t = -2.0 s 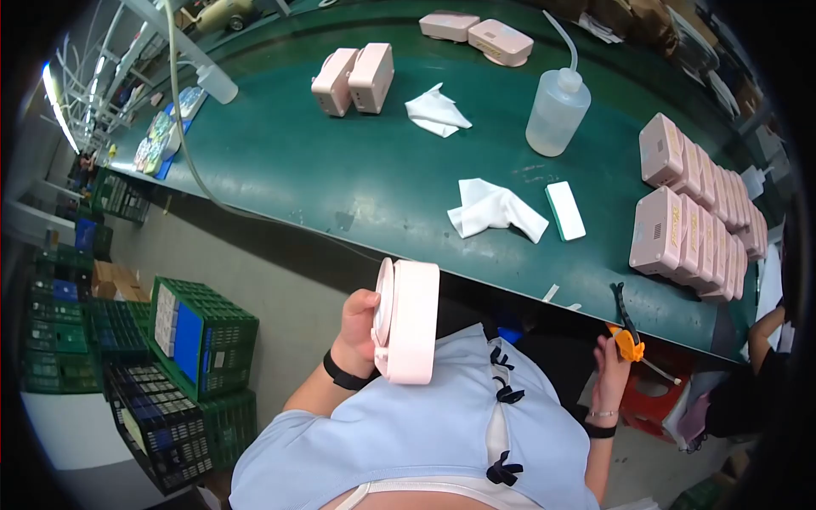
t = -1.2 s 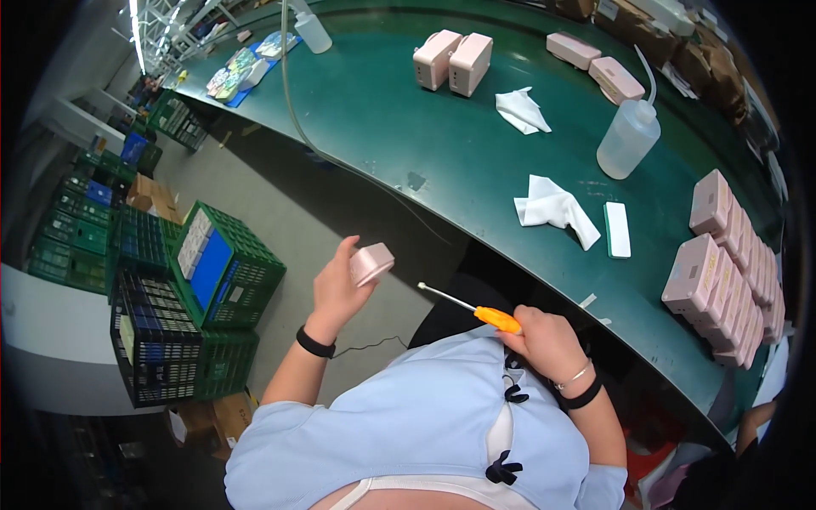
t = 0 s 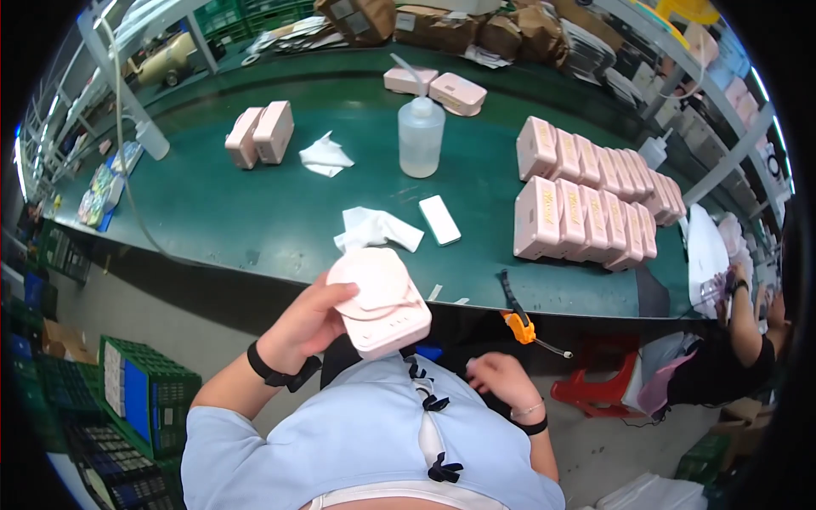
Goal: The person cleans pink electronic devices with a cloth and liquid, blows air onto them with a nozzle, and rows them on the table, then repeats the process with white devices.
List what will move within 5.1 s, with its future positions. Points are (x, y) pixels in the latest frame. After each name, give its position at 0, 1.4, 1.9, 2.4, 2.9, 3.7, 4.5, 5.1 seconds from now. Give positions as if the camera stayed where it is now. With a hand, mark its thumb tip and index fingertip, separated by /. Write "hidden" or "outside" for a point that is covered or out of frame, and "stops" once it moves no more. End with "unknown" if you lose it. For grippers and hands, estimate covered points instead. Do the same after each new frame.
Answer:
orange air blow gun: (520, 328) (520, 328) (520, 328) (520, 328) (520, 328) (520, 328) (558, 328) (315, 329)
pink mini record-player speaker: (379, 301) (663, 238) stops
pink mini record-player speaker: (458, 93) (458, 93) (518, 62) (533, 70) (511, 38) (308, 158) (263, 260) (221, 354)
pink mini record-player speaker: (408, 80) (457, 83) (470, 86) (487, 91) (460, 71) (239, 194) (255, 205) (255, 205)
left hand: (355, 283)/(374, 265) (472, 111)/(492, 80) (500, 117)/(517, 92) (519, 121)/(530, 99) (504, 100)/(511, 73) (292, 209)/(296, 158) (268, 307)/(211, 237) (232, 383)/(170, 348)
right hand: (475, 362)/(478, 359) (635, 302)/(658, 303) (629, 301)/(646, 296) (626, 306)/(641, 298) (625, 307)/(639, 300) (629, 297)/(642, 291) (540, 325)/(541, 310) (331, 350)/(348, 332)

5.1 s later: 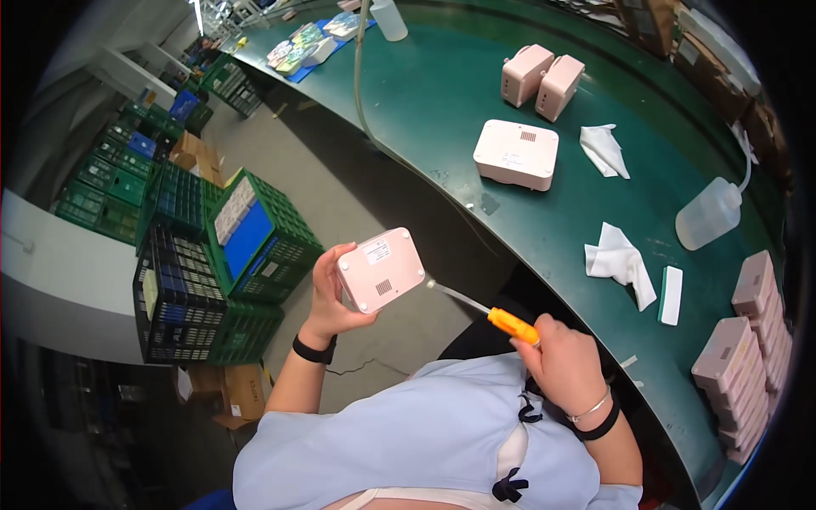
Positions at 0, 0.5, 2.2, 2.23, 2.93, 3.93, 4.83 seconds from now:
orange air blow gun: (514, 326) (512, 313) (520, 335) (520, 341) (650, 434) stops
pink mini record-player speaker: (380, 270) (397, 279) (375, 279) (371, 275) (614, 293) (725, 420) (602, 315)
left hand: (378, 310)/(335, 246) (363, 280)/(376, 252) (364, 278)/(386, 264) (365, 278)/(383, 265) (583, 342)/(594, 237) (676, 455)/(724, 360) (600, 325)/(617, 280)
right hand: (514, 355)/(540, 348) (514, 338)/(542, 328) (516, 361)/(541, 353) (518, 362)/(542, 354) (637, 418)/(645, 421) (679, 452)/(730, 445) (633, 361)/(657, 321)

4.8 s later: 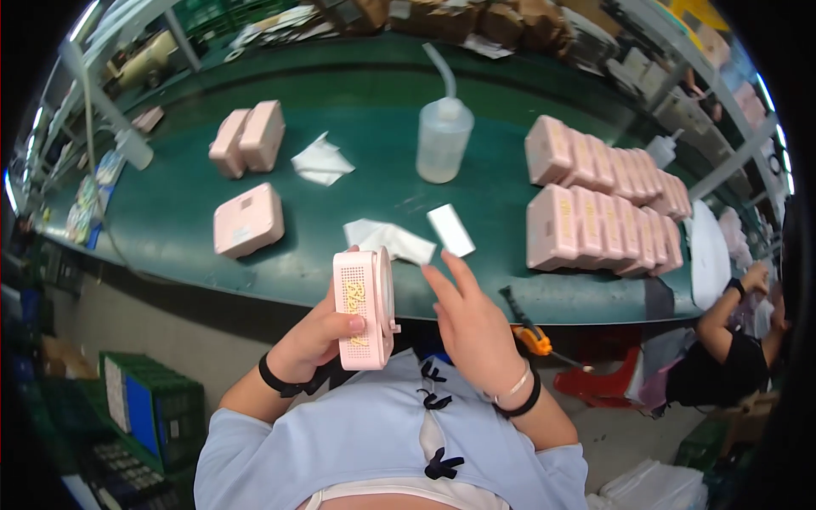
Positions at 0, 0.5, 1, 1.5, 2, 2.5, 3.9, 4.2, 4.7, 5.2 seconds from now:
orange air blow gun: (534, 340) (534, 340) (534, 340) (534, 340) (534, 340) (534, 340) (545, 347) (386, 355) (285, 362) (284, 348)
pink mini record-player speaker: (363, 307) (325, 349) (348, 356) (333, 335) (356, 288) (714, 288) hidden hidden hidden hidden
pink mini record-player speaker: (247, 221) (247, 221) (247, 221) (247, 221) (247, 221) (247, 221) (243, 254) (218, 343) (217, 380) (221, 382)
white cleaning cloth: (389, 240) (366, 279) (373, 302) (394, 237) (407, 237) stops
left hand: (363, 317)/(378, 262) (316, 355)/(323, 302) (342, 370)/(340, 296) (307, 351)/(355, 287) (326, 321)/(380, 237) (403, 347)/(421, 282) (254, 298)/(198, 231) (241, 377)/(171, 335) (229, 401)/(186, 370) (214, 407)/(225, 375)
right hand: (443, 311)/(434, 267) (376, 288)/(383, 282) (368, 291)/(385, 300) (396, 252)/(409, 247) (409, 341)/(414, 302) (702, 319)/(719, 313) (523, 336)/(535, 322) (441, 344)/(437, 302) (329, 369)/(341, 352) (318, 351)/(333, 334)

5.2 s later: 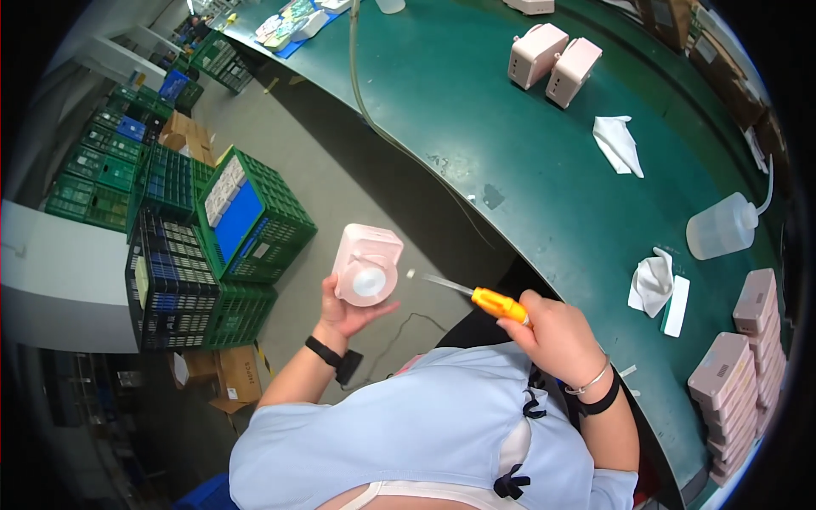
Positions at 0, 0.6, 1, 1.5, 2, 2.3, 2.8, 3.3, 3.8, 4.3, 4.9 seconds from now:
orange air blow gun: (500, 305) (489, 334) (505, 323) (548, 367) (643, 440) stops
pink mini record-player speaker: (367, 264) (371, 265) (376, 266) (380, 261) (570, 338) (644, 388) (659, 503) hidden hidden hidden hidden
pink mini record-player speaker: (530, 4) (530, 4) (530, 4) (530, 4) (530, 4) (530, 4) (530, 4) (530, 4) (530, 4) (671, 86) (659, 92)
left hand: (344, 285)/(372, 257) (352, 276)/(367, 263) (367, 276)/(361, 256) (344, 272)/(396, 259) (504, 328)/(573, 274) (576, 398)/(654, 301) (590, 460)/(680, 454) (640, 361)/(688, 330) (643, 86)/(623, 61) (668, 110)/(637, 51) (630, 107)/(653, 47)
right hand: (508, 318)/(534, 313) (497, 340)/(522, 334) (503, 345)/(527, 338) (537, 380)/(549, 365) (632, 425)/(639, 425) (607, 427)/(614, 422) outside/(683, 475) unknown

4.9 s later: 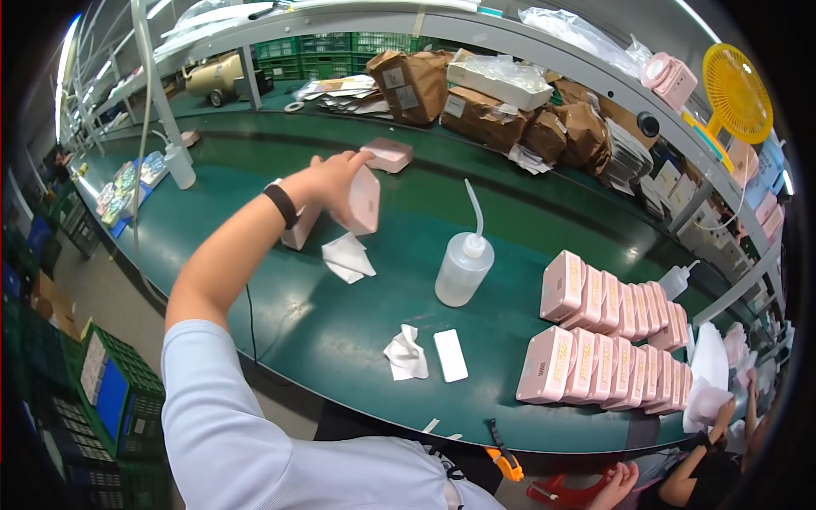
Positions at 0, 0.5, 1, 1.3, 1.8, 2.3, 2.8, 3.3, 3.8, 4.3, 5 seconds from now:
orange air blow gun: (506, 463) (506, 463) (506, 463) (506, 463) (506, 463) (539, 461) (316, 438) (309, 439) (333, 449) (347, 436) (337, 451)
pink mini record-player speaker: (358, 199) (319, 222) stops
pink mini record-player speaker: (388, 154) (388, 154) (407, 155) (437, 166) (424, 165) (225, 431) (212, 438) (220, 419) (224, 412) (222, 441) (194, 427)
left hand: (350, 221)/(367, 152) (319, 230)/(367, 188) (409, 157)/(399, 160) (428, 162)/(424, 164) (399, 169)/(407, 166) (249, 393)/(264, 362) (225, 436)/(219, 417) (229, 426)/(220, 407) (226, 427)/(217, 404) (211, 438)/(224, 415) (191, 433)/(188, 416)
right hand: (621, 469)/(632, 461) (602, 460)/(613, 451) (564, 476)/(578, 471) (523, 486)/(529, 482) (474, 466)/(489, 443) (517, 461)/(512, 438) (326, 454)/(345, 446) (319, 451)/(337, 440) (340, 455)/(357, 444) (351, 458)/(369, 447) (345, 464)/(362, 453)

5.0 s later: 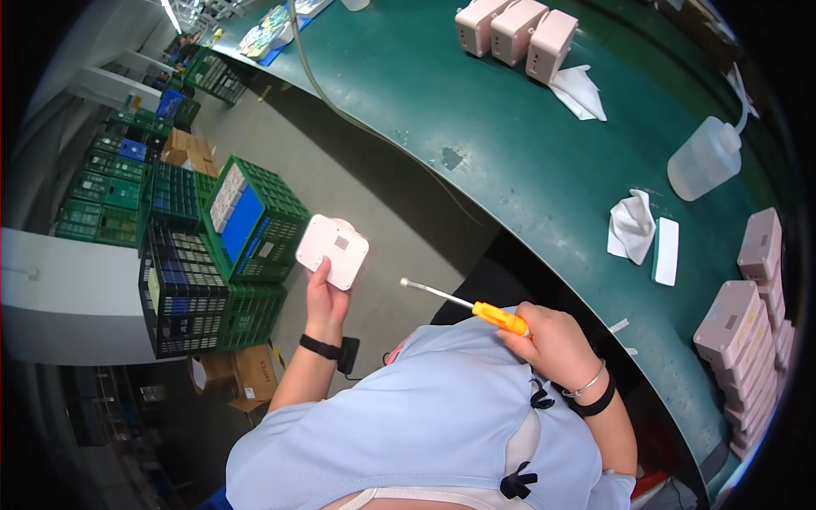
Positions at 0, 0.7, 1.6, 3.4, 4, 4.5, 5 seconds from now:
orange air blow gun: (501, 317) (653, 424) (675, 438) (549, 361) (496, 313) (508, 300) (490, 327)
pink mini record-player speaker: (551, 46) (551, 46) (551, 46) (409, 248) (379, 239) (351, 269) (354, 262)
pink mini record-player speaker: (333, 251) (589, 273) hidden hidden hidden hidden hidden
left hand: (326, 258)/(328, 239) (568, 251)/(604, 234) (609, 371)/(648, 352) (394, 251)/(404, 219) (366, 256)/(363, 219) (349, 267)/(377, 258) (338, 273)/(350, 260)
right hand: (504, 336)/(528, 329) (648, 414)/(653, 408) unknown

